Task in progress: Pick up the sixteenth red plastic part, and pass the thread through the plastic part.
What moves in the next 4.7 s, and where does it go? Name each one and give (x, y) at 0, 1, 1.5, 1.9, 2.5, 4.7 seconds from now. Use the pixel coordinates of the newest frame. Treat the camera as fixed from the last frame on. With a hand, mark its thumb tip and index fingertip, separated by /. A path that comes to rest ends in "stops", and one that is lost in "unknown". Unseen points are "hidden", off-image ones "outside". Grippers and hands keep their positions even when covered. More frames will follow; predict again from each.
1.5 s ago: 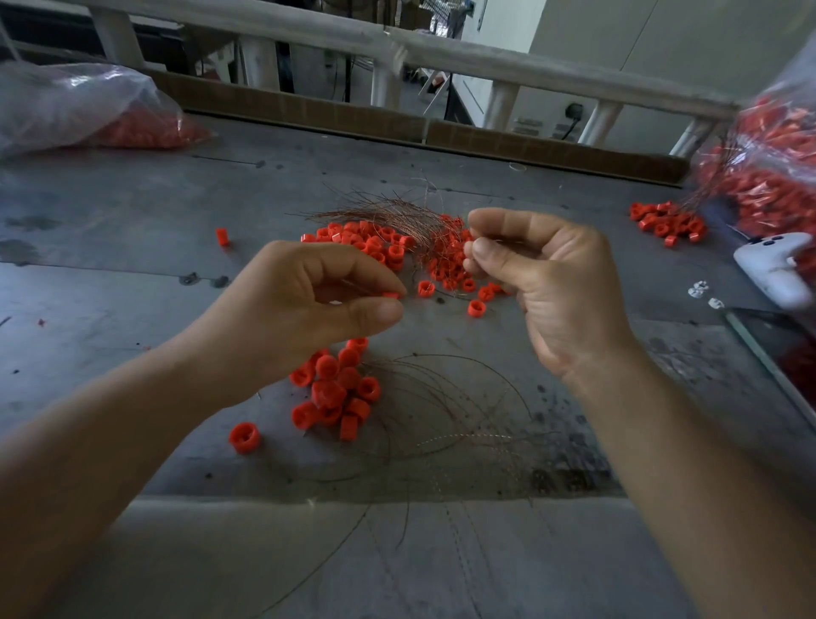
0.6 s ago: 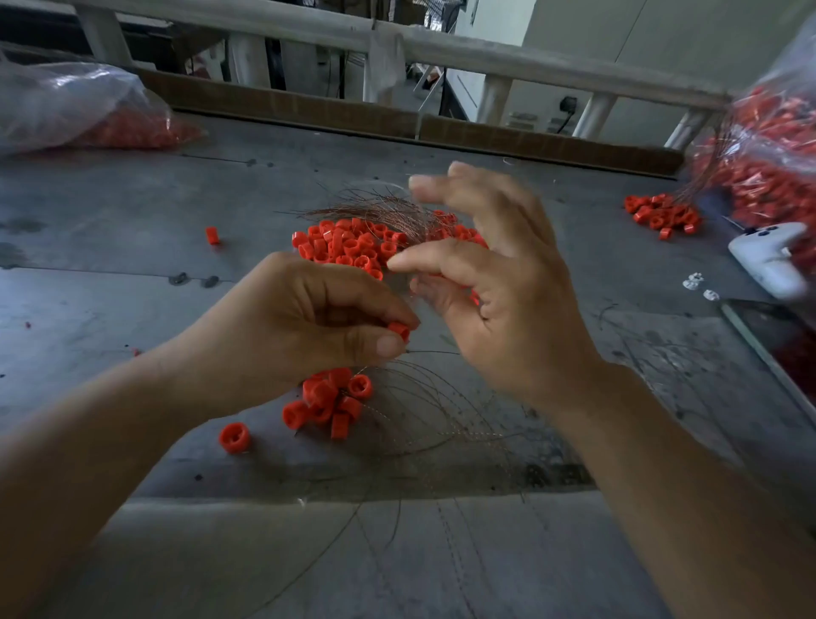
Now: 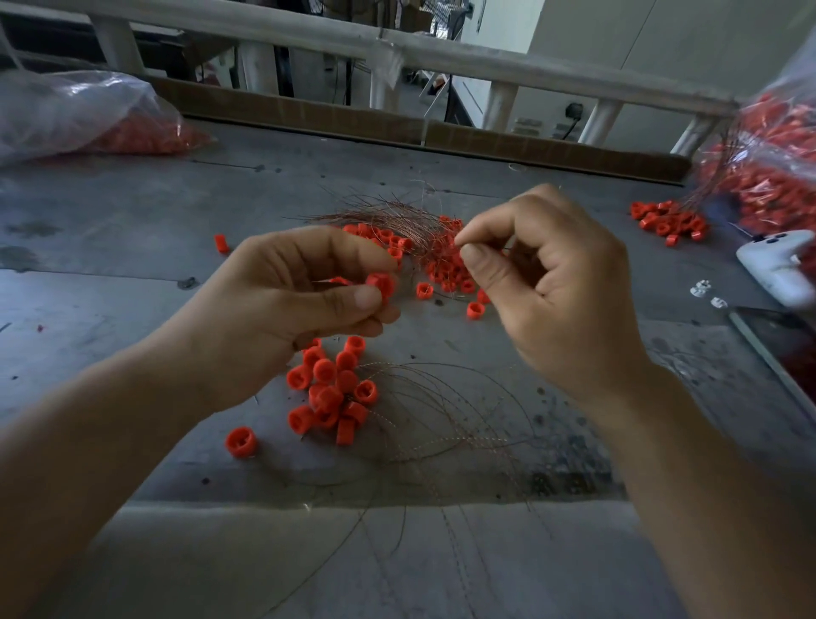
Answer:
thin twisted wire thread: (446, 249) (405, 276) (414, 267) (411, 276) (411, 279) (428, 314)
left hand: (396, 322)/(404, 280) (394, 320)/(391, 280) (386, 302)/(400, 268) (381, 321)/(414, 278) (365, 312)/(413, 279) (394, 298)/(405, 270)
right hand: (463, 241)/(456, 241) (421, 272)/(411, 272) (426, 263)/(426, 257) (410, 273)/(413, 277) (404, 284)/(408, 289) (504, 259)/(511, 260)

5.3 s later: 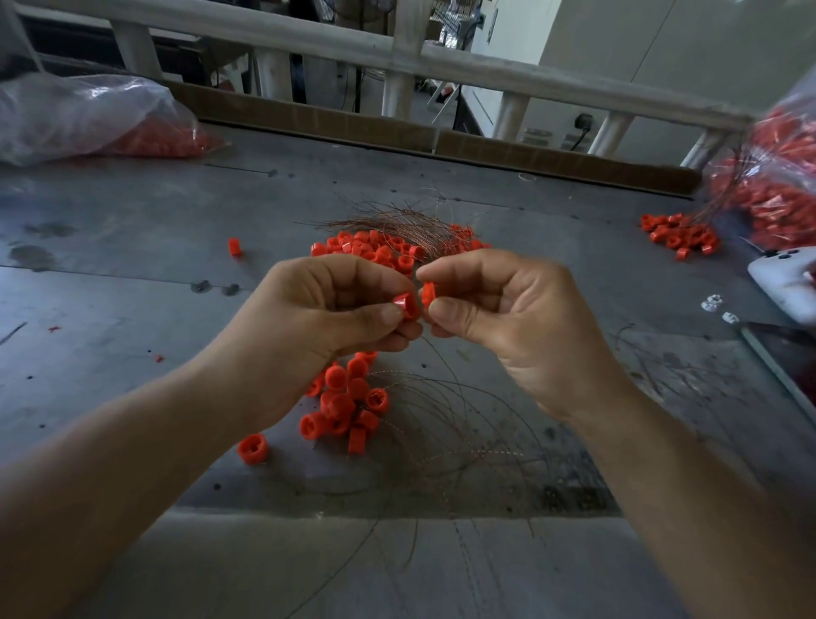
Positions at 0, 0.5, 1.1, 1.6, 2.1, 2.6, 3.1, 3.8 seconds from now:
red plastic cap: (405, 305) (403, 307) (410, 315) (413, 314) (421, 333) (416, 327) (410, 321) (288, 369)
thin twisted wire thread: (441, 357) (441, 369) (441, 378) (446, 376) (458, 403) (458, 421) (461, 391) (413, 318)
small red plastic insert: (428, 295) (413, 306) (418, 314) (419, 314) (425, 333) hidden hidden hidden
left hand: (394, 329)/(424, 303) (400, 327)/(418, 303) (406, 334)/(434, 310) (407, 340)/(436, 321) (422, 344)/(435, 299) (441, 353)/(443, 266) (429, 322)/(434, 270) (383, 341)/(392, 297)
right hand: (424, 312)/(414, 275) (402, 322)/(395, 281) (405, 327)/(404, 296) (404, 321)/(406, 278) (393, 350)/(378, 329) (391, 342)/(396, 344) (398, 345)/(386, 300) (436, 322)/(449, 333)

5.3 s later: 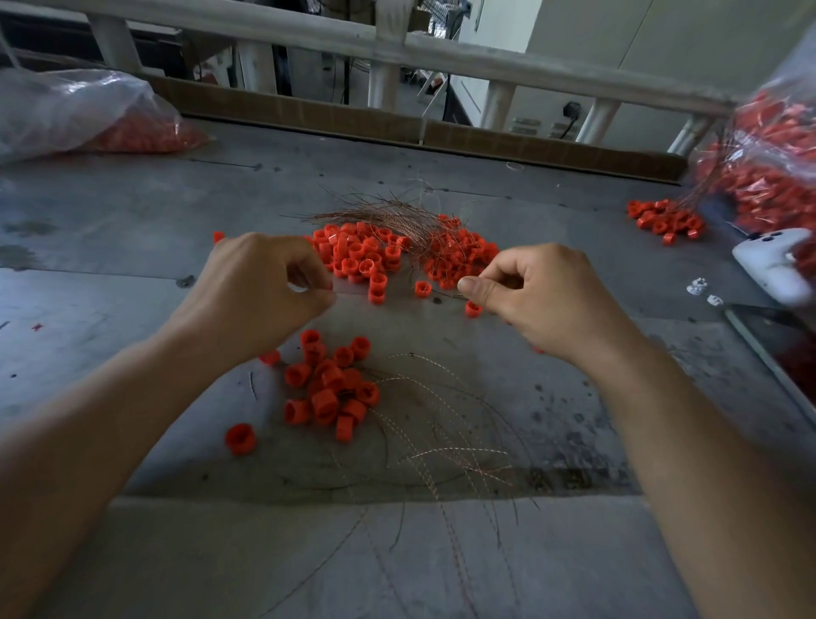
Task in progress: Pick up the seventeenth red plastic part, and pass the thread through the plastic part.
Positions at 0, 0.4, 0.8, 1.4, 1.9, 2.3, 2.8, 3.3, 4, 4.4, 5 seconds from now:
red plastic cap: hidden (348, 286) (354, 290) (359, 288) (378, 290) (389, 291) (378, 299) (389, 296) (388, 278) (397, 277) (398, 276)
thin twisted wire thread: hidden hidden (429, 262) (484, 230) (542, 169) (428, 273) (428, 272) (433, 267) (413, 288) (419, 281) (420, 280)
left hand: (332, 290)/(330, 288) (360, 296)/(377, 280) (369, 301)/(383, 283) (374, 309)/(389, 290) (383, 320)/(402, 280) (388, 322)/(415, 276) (395, 343)/(418, 277) (398, 331)/(416, 281) (398, 321)/(415, 266) (379, 301)/(415, 245) (375, 302)/(417, 265)
right hand: (454, 276)/(474, 297) (439, 293)/(429, 263) (445, 285)/(424, 255) (486, 223)/(489, 206) (562, 159)/(567, 132) (428, 271)/(430, 242) (427, 272)/(433, 244) (431, 263)/(441, 242) (408, 288)/(415, 267) (415, 285)/(425, 261) (416, 284)/(427, 260)

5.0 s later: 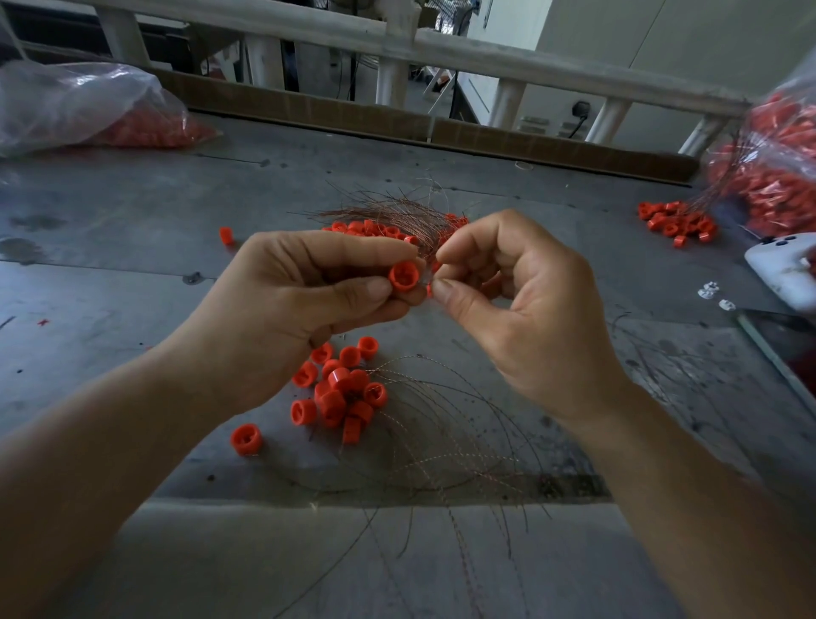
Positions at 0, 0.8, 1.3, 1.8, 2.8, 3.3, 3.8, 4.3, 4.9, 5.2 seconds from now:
red plastic cap: (404, 274) (409, 290) (404, 285) (408, 291) (400, 292) (394, 292) (393, 294) (399, 298) (402, 311) (412, 325)
thin twisted wire thread: (427, 278) (489, 352) (451, 325) (456, 318) (466, 340) (448, 347) (477, 396) (473, 388) (464, 375) (472, 389)
small red plastic insert: (522, 276) (522, 276) (522, 276) (530, 269) (433, 265) (406, 274) (396, 292) (399, 296) (404, 308) (414, 323)
left hand: (381, 301)/(425, 264) (411, 316)/(431, 275) (389, 317)/(424, 283) (399, 313)/(429, 288) (389, 315)/(430, 283) (388, 315)/(416, 287) (391, 315)/(418, 293) (393, 321)/(422, 301) (393, 335)/(422, 317) (397, 340)/(424, 292)
right hand: (422, 282)/(434, 258) (411, 318)/(438, 280) (535, 266)/(529, 249) (534, 261)/(525, 262) (450, 279)/(430, 262) (403, 290)/(399, 263) (399, 301)/(393, 279) (398, 306)/(394, 284) (392, 324)/(396, 285) (389, 338)/(369, 304)

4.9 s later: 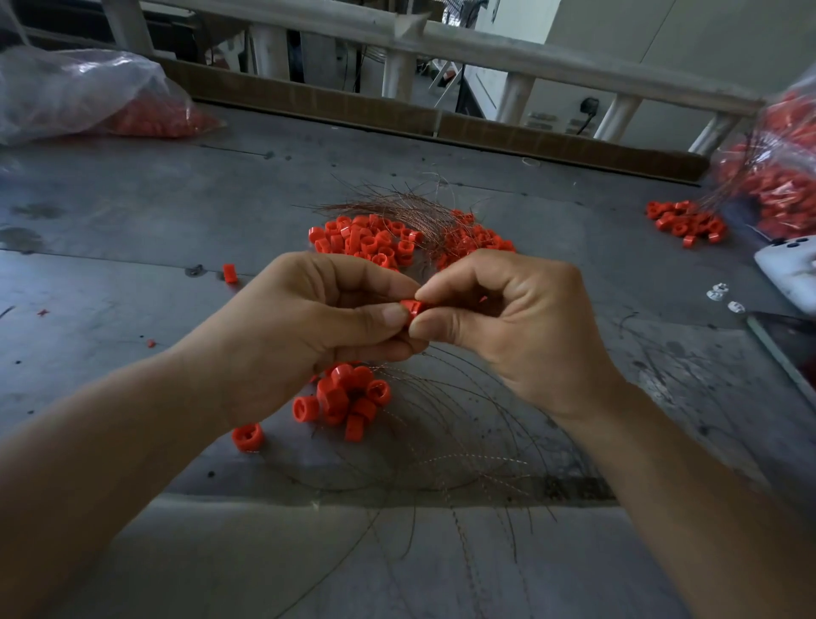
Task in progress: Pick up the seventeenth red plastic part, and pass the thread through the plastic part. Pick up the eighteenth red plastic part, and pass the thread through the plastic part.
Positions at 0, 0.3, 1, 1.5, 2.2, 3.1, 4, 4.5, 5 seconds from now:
red plastic cap: (409, 309) (419, 324) (416, 316) hidden hidden hidden hidden hidden hidden
thin twisted wire thread: (472, 376) (480, 391) (470, 404) (460, 371) (404, 329) hidden hidden hidden hidden
small red plastic insert: (417, 308) (424, 323) hidden hidden hidden hidden hidden hidden hidden
red plastic cap: hidden hidden (393, 277) (393, 277) (393, 277) (393, 277) (419, 293) (433, 305) (419, 288)
left hand: (400, 334)/(430, 315) (404, 339)/(432, 290) (429, 343)/(448, 263) (410, 282)/(410, 240) (381, 332)/(398, 295) (386, 324)/(403, 292) (386, 318)/(403, 297) (390, 321)/(410, 300) (404, 312)/(414, 262)
right hand: (399, 322)/(404, 283) (395, 337)/(375, 301) (391, 327)/(395, 326) (400, 311)/(399, 288) (413, 337)/(416, 337) (399, 302)/(391, 284) (408, 301)/(395, 266) (418, 305)/(412, 288) (400, 302)/(409, 252)

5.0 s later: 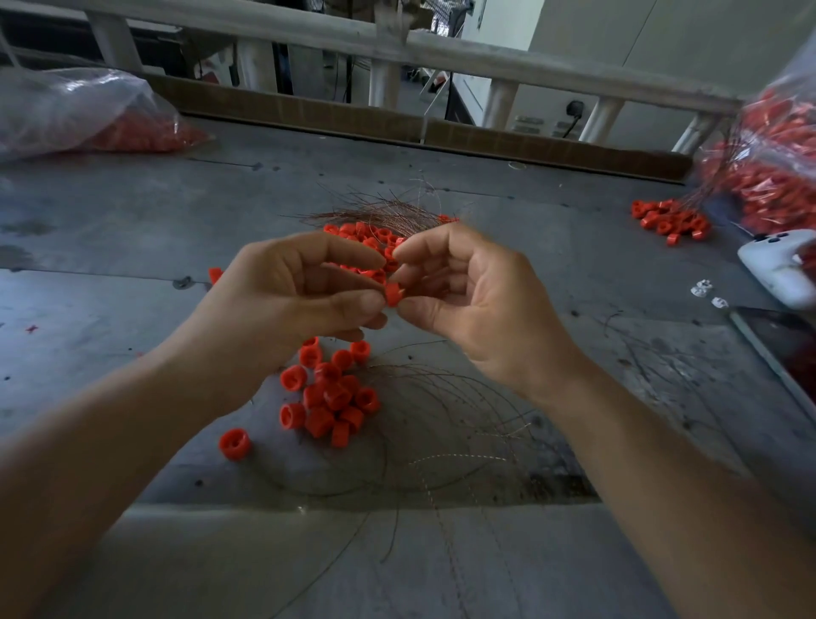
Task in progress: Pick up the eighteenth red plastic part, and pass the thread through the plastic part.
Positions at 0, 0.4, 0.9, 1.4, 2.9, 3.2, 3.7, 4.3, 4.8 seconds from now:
red plastic cap: (393, 294) (374, 291) (369, 288) (366, 285) (384, 274) (460, 277) (429, 283) (374, 265) (374, 267)
thin twisted wire thread: hidden hidden hidden (420, 245) (521, 204) (528, 195) (698, 156) (411, 269) (403, 269)
left hand: (382, 317)/(394, 268) (373, 317)/(390, 286) (371, 313)/(390, 287) (371, 311)/(392, 280) (390, 297)/(412, 265) (484, 291)/(503, 273) (430, 283)/(448, 260) (369, 309)/(395, 267) (375, 302)/(405, 267)
right hand: (383, 308)/(388, 259) (414, 269)/(423, 243) (457, 276)/(442, 247) (428, 276)/(418, 246) (542, 194)/(548, 181) (560, 181)/(571, 168) (645, 168)/(661, 153) (411, 275)/(420, 265) (410, 275)/(406, 264)

